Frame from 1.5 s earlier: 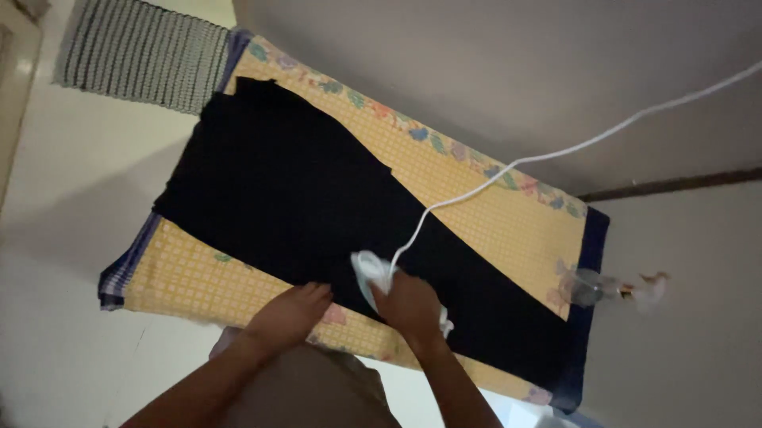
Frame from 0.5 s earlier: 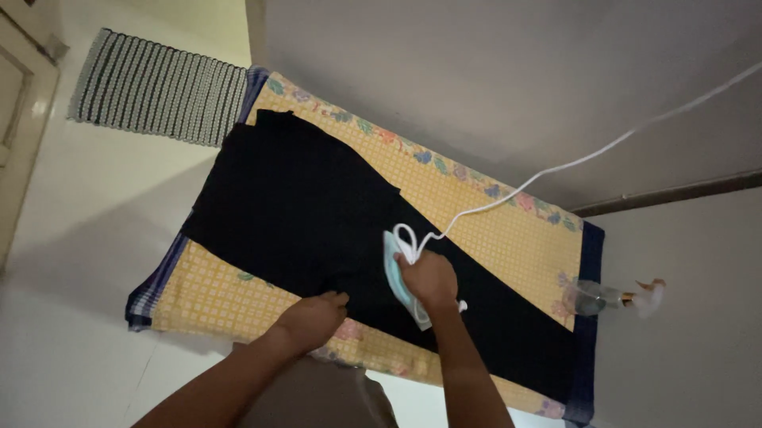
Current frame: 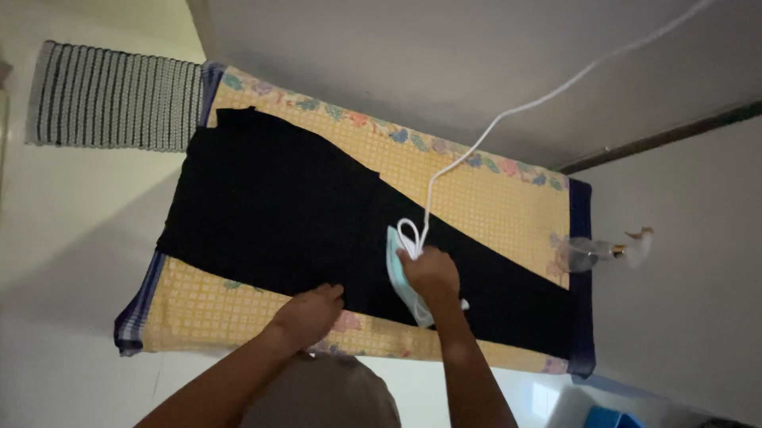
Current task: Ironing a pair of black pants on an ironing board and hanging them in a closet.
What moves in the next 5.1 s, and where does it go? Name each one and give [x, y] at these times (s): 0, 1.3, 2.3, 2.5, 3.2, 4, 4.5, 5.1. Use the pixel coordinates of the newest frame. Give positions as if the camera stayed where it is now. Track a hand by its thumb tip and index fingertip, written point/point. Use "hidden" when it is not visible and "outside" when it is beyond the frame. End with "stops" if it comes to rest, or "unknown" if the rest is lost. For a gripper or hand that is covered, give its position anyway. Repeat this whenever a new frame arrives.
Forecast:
white and teal iron: [411, 273] [591, 273] [533, 292] [585, 301] [515, 255] [545, 311] [519, 248] [541, 123]
left hand: [327, 314]/[331, 305] [446, 265]/[438, 228] [439, 256]/[437, 226] [436, 254]/[432, 223] [435, 251]/[431, 220] [425, 247]/[422, 216] [417, 246]/[412, 214] [346, 185]/[326, 186]
right hand: [398, 252]/[424, 266] [580, 254]/[600, 267] [520, 285]/[533, 295] [576, 285]/[590, 303] [504, 238]/[519, 246] [527, 320]/[544, 315] [502, 252]/[527, 256] [540, 143]/[552, 131]

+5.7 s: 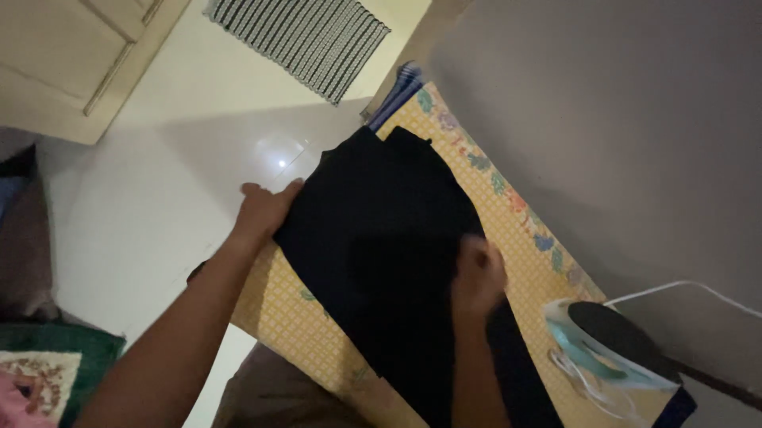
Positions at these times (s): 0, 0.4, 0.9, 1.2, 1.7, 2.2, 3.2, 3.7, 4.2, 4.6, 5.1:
white and teal iron: [607, 347] [607, 347] [607, 347] [607, 347] [607, 347] [607, 347] [607, 347] [607, 347] [607, 347] [648, 345] [636, 383]
black pants: [399, 267] [367, 277] [405, 298] [422, 319] [479, 364] [411, 252] [480, 355] [503, 368] [485, 361] [491, 326] [497, 346]
left hand: [300, 182]/[242, 189] [247, 176]/[233, 169] [355, 386]/[337, 352] [350, 314]/[329, 282] [476, 406]/[465, 382] outside outside outside [457, 424]/outside [460, 404]/outside [449, 397]/[430, 406]
right hand: [473, 243]/[471, 250] [397, 178]/[406, 175] [545, 368]/[532, 361] [476, 370]/[483, 361] [482, 404]/[457, 383] outside outside outside outside [675, 379]/[664, 371] [628, 389]/[636, 384]

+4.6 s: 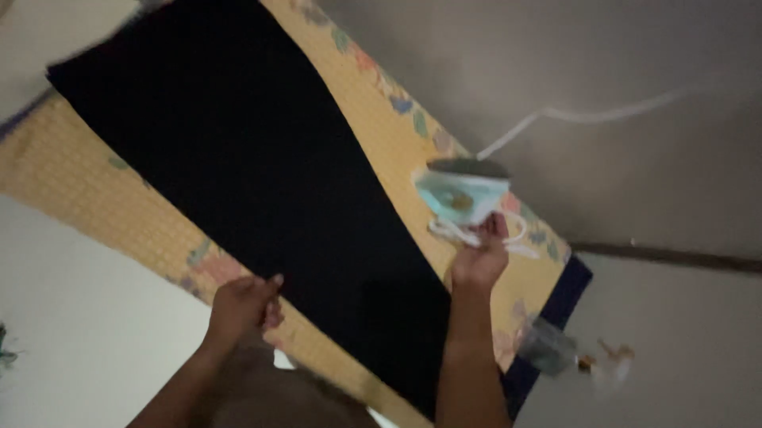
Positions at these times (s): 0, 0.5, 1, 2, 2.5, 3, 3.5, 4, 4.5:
white and teal iron: [462, 194] [418, 203] [337, 195] [362, 221] [371, 218] [375, 282] [394, 333] [424, 352] [394, 327]
black pants: [286, 190] [285, 202] [257, 196] [273, 203] [270, 187] [262, 184] [266, 177] [253, 191] [264, 194]
left hand: [277, 278]/[268, 306] [244, 259]/[234, 278] [224, 252]/[222, 279] [263, 273]/[257, 294] [297, 288]/[284, 308] [327, 324]/[314, 347] [336, 337]/[322, 356] [327, 337]/[310, 361] [327, 343]/[312, 365]
right hand: [495, 219]/[487, 217] [417, 213]/[437, 216] [332, 176]/[362, 190] [360, 203]/[395, 211] [368, 197]/[401, 211] [377, 263]/[409, 269] [397, 315]/[429, 319] [428, 336]/[457, 344] [409, 310]/[437, 314]

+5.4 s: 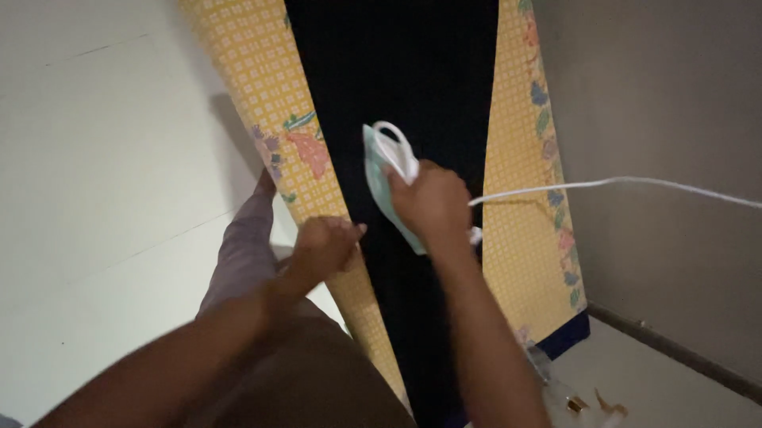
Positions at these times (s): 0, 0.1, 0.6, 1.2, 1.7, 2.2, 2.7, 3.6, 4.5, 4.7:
white and teal iron: [396, 184] [385, 182] [380, 185] [406, 246] [431, 302] [429, 341] [433, 381] [421, 229] [382, 123] [385, 130]
black pants: [411, 125] [408, 124] [422, 120] [422, 120] [422, 120] [422, 120] [422, 120] [422, 120] [456, 138] [453, 139]
left hand: [363, 229]/[350, 254] [363, 229]/[354, 244] [335, 138]/[326, 154] [351, 127]/[333, 127] [398, 192]/[414, 151] [391, 191]/[407, 149] [390, 188]/[405, 146] [366, 184]/[380, 159] [348, 41]/[331, 51] [348, 48]/[328, 56]
right hand: [387, 168]/[418, 178] [373, 165]/[404, 176] [370, 175]/[398, 183] [398, 237]/[422, 249] [426, 296]/[447, 306] [418, 340]/[440, 348] [423, 393]/[443, 380] [411, 227]/[436, 244] [374, 103]/[404, 117] [373, 117]/[402, 134]

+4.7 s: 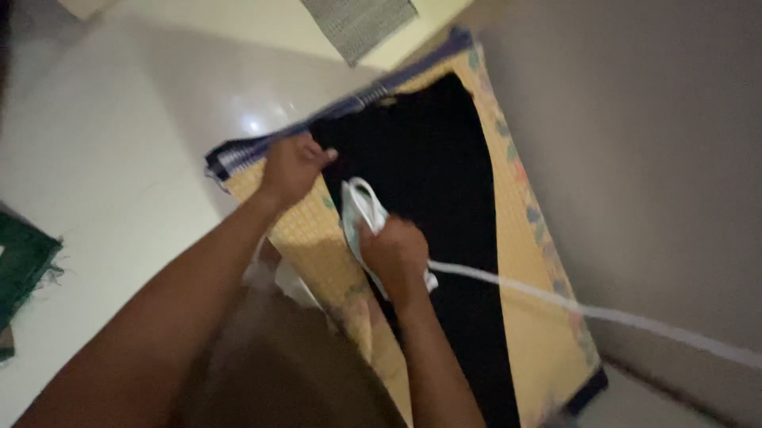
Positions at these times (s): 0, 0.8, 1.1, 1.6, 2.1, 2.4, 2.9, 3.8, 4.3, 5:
white and teal iron: [369, 232] [455, 318] [483, 313] [501, 263] [504, 234] [491, 209] [503, 219] [504, 253] [487, 274] [505, 258]
black pants: [435, 238] [448, 256] stops
left hand: [332, 161]/[314, 169] [393, 290]/[405, 271] [393, 315]/[416, 279] [399, 320]/[419, 281] [394, 319]/[417, 284] [396, 328]/[418, 293] [393, 324]/[421, 290] [397, 321]/[422, 286] [403, 312]/[428, 280] [397, 300]/[407, 277]
right hand: [357, 222]/[386, 234] [454, 301]/[471, 319] [484, 292]/[496, 318] [504, 243]/[519, 266] [505, 219]/[521, 234] [490, 192]/[512, 210] [505, 201]/[525, 221] [511, 233]/[523, 257] [494, 251]/[500, 278] [517, 233]/[519, 260]

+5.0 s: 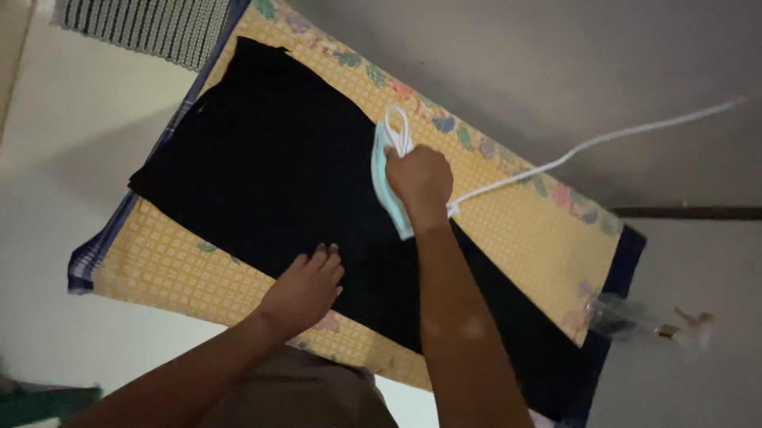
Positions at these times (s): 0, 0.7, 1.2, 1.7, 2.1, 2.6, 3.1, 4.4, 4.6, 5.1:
white and teal iron: [395, 176] [400, 211] [421, 246] [520, 347] [533, 374] [429, 286] [556, 361] [482, 294] [561, 227] [589, 145]
left hand: [336, 290]/[331, 262] [328, 292]/[317, 284] [380, 269]/[380, 231] [385, 275]/[382, 231] [384, 277]/[385, 234] [375, 273]/[382, 235] [387, 274]/[394, 236] [363, 276]/[368, 235] [353, 270]/[359, 230] [359, 266]/[346, 229]
right hand: [385, 147]/[411, 165] [395, 191]/[417, 206] [422, 224]/[440, 245] [522, 324]/[536, 341] [535, 361]/[555, 370] [414, 297]/[430, 299] [556, 348]/[572, 364] [484, 302]/[494, 294] [564, 238]/[561, 240] [586, 159]/[601, 149]

